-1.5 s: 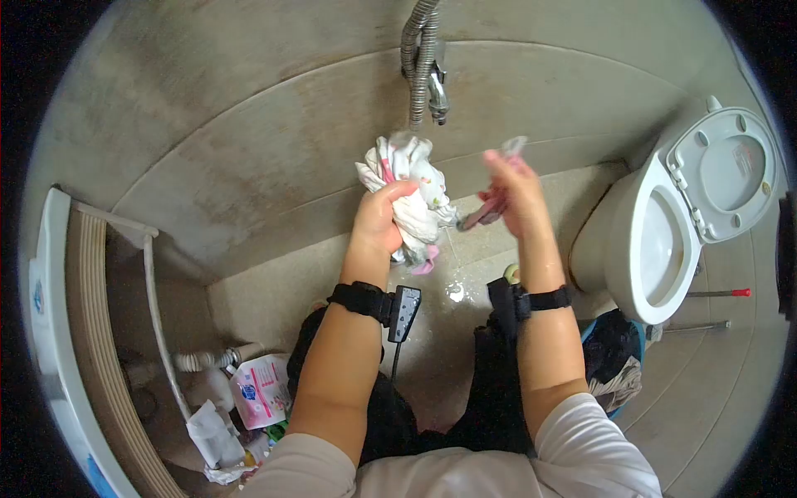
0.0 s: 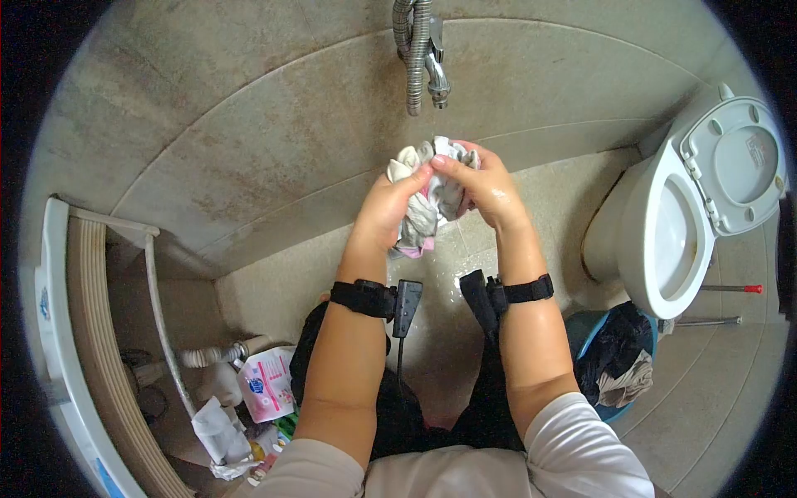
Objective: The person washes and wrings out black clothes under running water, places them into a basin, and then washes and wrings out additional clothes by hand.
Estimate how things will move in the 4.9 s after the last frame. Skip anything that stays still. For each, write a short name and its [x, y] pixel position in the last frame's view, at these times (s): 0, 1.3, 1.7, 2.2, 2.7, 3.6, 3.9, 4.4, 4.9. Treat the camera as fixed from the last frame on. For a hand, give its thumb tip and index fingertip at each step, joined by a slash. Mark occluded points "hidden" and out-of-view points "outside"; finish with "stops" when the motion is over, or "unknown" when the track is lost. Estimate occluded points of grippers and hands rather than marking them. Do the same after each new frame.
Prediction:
bundle of wet white and pink socks: [426, 193] [431, 194] [437, 205] [433, 210] [446, 174] [417, 212] [420, 204] [411, 210] [428, 208]
white sock with blue trim: hidden hidden hidden hidden hidden [443, 202] [443, 202] [437, 208] [460, 162]
left hand: [426, 158]/[435, 155] [396, 148]/[414, 143] [406, 143]/[443, 163] [396, 153]/[410, 133] [440, 205]/[422, 144] [432, 206]/[419, 192] [439, 208]/[424, 187] [428, 215]/[417, 188] [443, 207]/[445, 170]
right hand: [446, 147]/[442, 145] [469, 132]/[472, 133] [424, 175]/[429, 167] [443, 165]/[427, 173] [441, 172]/[446, 160] [433, 223]/[434, 213] [438, 217]/[439, 215] [443, 205]/[449, 203] [458, 179]/[460, 153]

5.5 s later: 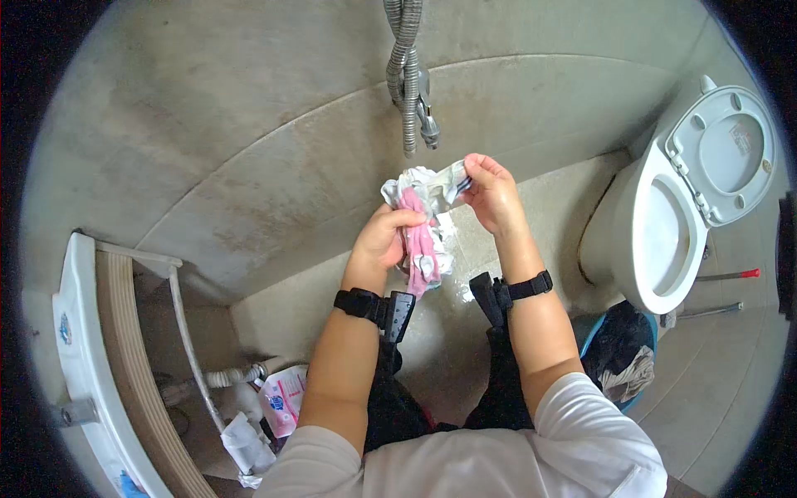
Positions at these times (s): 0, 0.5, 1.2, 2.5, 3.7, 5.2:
bundle of wet white and pink socks: [418, 227] [425, 242] [414, 240] [418, 229] stops
left hand: [421, 210]/[426, 188] [411, 208]/[427, 189] [393, 199]/[412, 188] [407, 222]/[428, 189] [393, 217]/[417, 183] [418, 207]/[417, 181]
right hand: [466, 157]/[462, 159] [494, 143]/[488, 142] [414, 234]/[413, 227] [434, 187]/[436, 202] [432, 192]/[426, 201] [447, 172]/[454, 159]

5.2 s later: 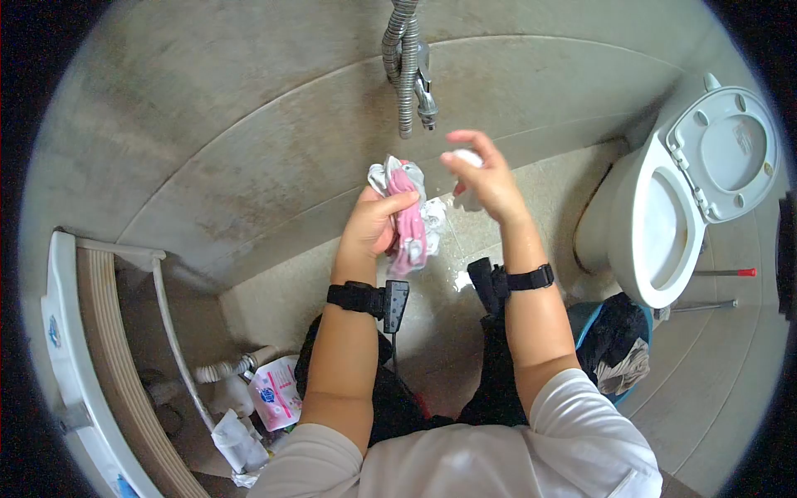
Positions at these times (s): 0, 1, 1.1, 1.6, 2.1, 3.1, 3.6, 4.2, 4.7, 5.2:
bundle of wet white and pink socks: [408, 214] [414, 210] [416, 212] [417, 208] [418, 205] [417, 208] [422, 207] [421, 191] [430, 203] [433, 176]
left hand: [412, 192]/[411, 164] [411, 175]/[408, 163] [416, 176]/[415, 163] [415, 182]/[411, 162] [407, 178]/[404, 163] [383, 164]/[419, 156] [395, 174]/[417, 177] [444, 210]/[387, 128] [445, 175]/[435, 149] [441, 171]/[418, 160]
right hand: [444, 155]/[452, 141] [438, 147]/[435, 157] [423, 163]/[428, 163] [414, 172]/[421, 161] [439, 152]/[436, 154] [432, 153]/[431, 155] [424, 165]/[422, 154] [412, 145]/[416, 149] [399, 157]/[416, 143] [422, 71]/[444, 64]

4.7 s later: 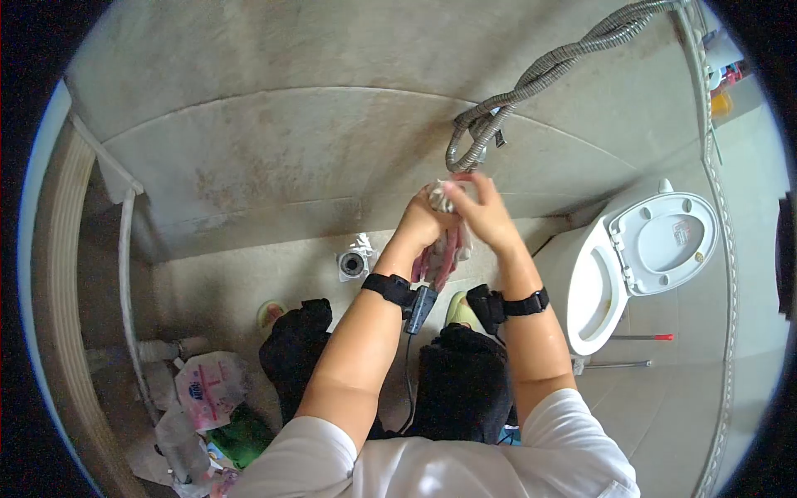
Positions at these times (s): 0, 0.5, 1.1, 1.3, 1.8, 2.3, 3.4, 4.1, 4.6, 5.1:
bundle of wet white and pink socks: [445, 230] [432, 209] [437, 205] [436, 204] [436, 221] [417, 245] [422, 244] [426, 222] stops
chrome faucet lever: [498, 136] [505, 130] [510, 127] [514, 133] stops
left hand: [460, 211]/[454, 188] [442, 207]/[421, 191] [446, 204]/[428, 186] [451, 203]/[429, 184] [443, 192]/[423, 170] [397, 184]/[419, 188] [406, 184]/[420, 194] [435, 203]/[422, 177] [420, 188]/[426, 189] [422, 186]/[425, 185]
right hand: [445, 185]/[453, 179] [496, 131]/[505, 131] [507, 128]/[499, 126] [480, 164]/[480, 156] [441, 170]/[443, 173] [399, 202]/[404, 191] [402, 174]/[405, 190] [434, 175]/[436, 165] [448, 182]/[444, 180] [457, 174]/[452, 174]

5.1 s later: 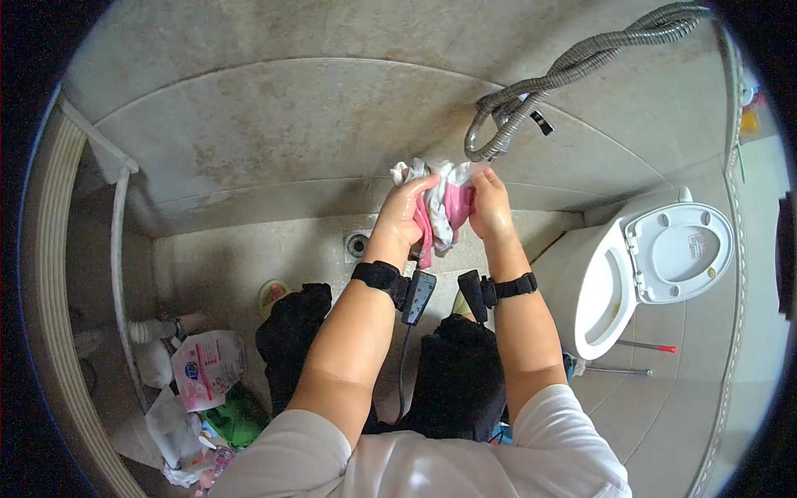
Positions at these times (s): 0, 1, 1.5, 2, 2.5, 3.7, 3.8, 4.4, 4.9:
left hand: [435, 171]/[439, 171] [441, 185]/[440, 180] [434, 180]/[442, 170] [434, 201]/[435, 188] [428, 169]/[422, 161] [427, 175]/[433, 163] [431, 179]/[439, 166] [446, 184]/[441, 177] [427, 158]/[439, 167]
right hand: [475, 160]/[470, 160] [479, 164]/[471, 164] [449, 192]/[434, 198] [478, 173]/[477, 168] [457, 178]/[452, 173] [502, 163]/[482, 175] [503, 163]/[484, 172] [474, 159]/[468, 165] [446, 177]/[453, 172]

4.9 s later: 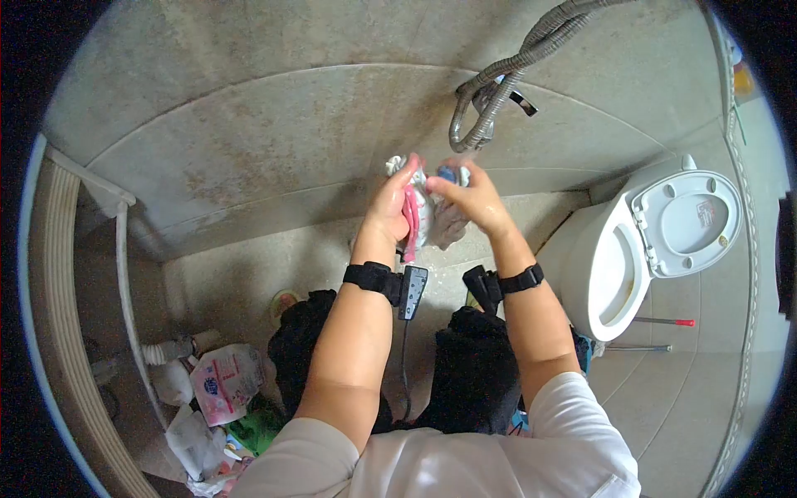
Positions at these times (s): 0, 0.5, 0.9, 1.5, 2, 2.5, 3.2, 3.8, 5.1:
bundle of wet white and pink socks: [428, 208] [435, 201] [427, 205] [424, 210] [434, 204] [431, 224] [440, 206] [440, 203] [445, 220]
left hand: [414, 154]/[428, 162] [421, 162]/[421, 159] [433, 166]/[433, 172] [395, 149]/[424, 168] [427, 160]/[432, 161] [426, 164]/[440, 175] [441, 169]/[444, 166] [422, 158]/[443, 159] [427, 181]/[433, 187]
right hand: [434, 172]/[443, 165] [475, 152]/[465, 153] [441, 168]/[441, 170] [425, 175]/[436, 181] [450, 160]/[447, 159] [418, 159]/[426, 169] [459, 153]/[447, 159] [438, 166]/[441, 163] [435, 160]/[437, 162]

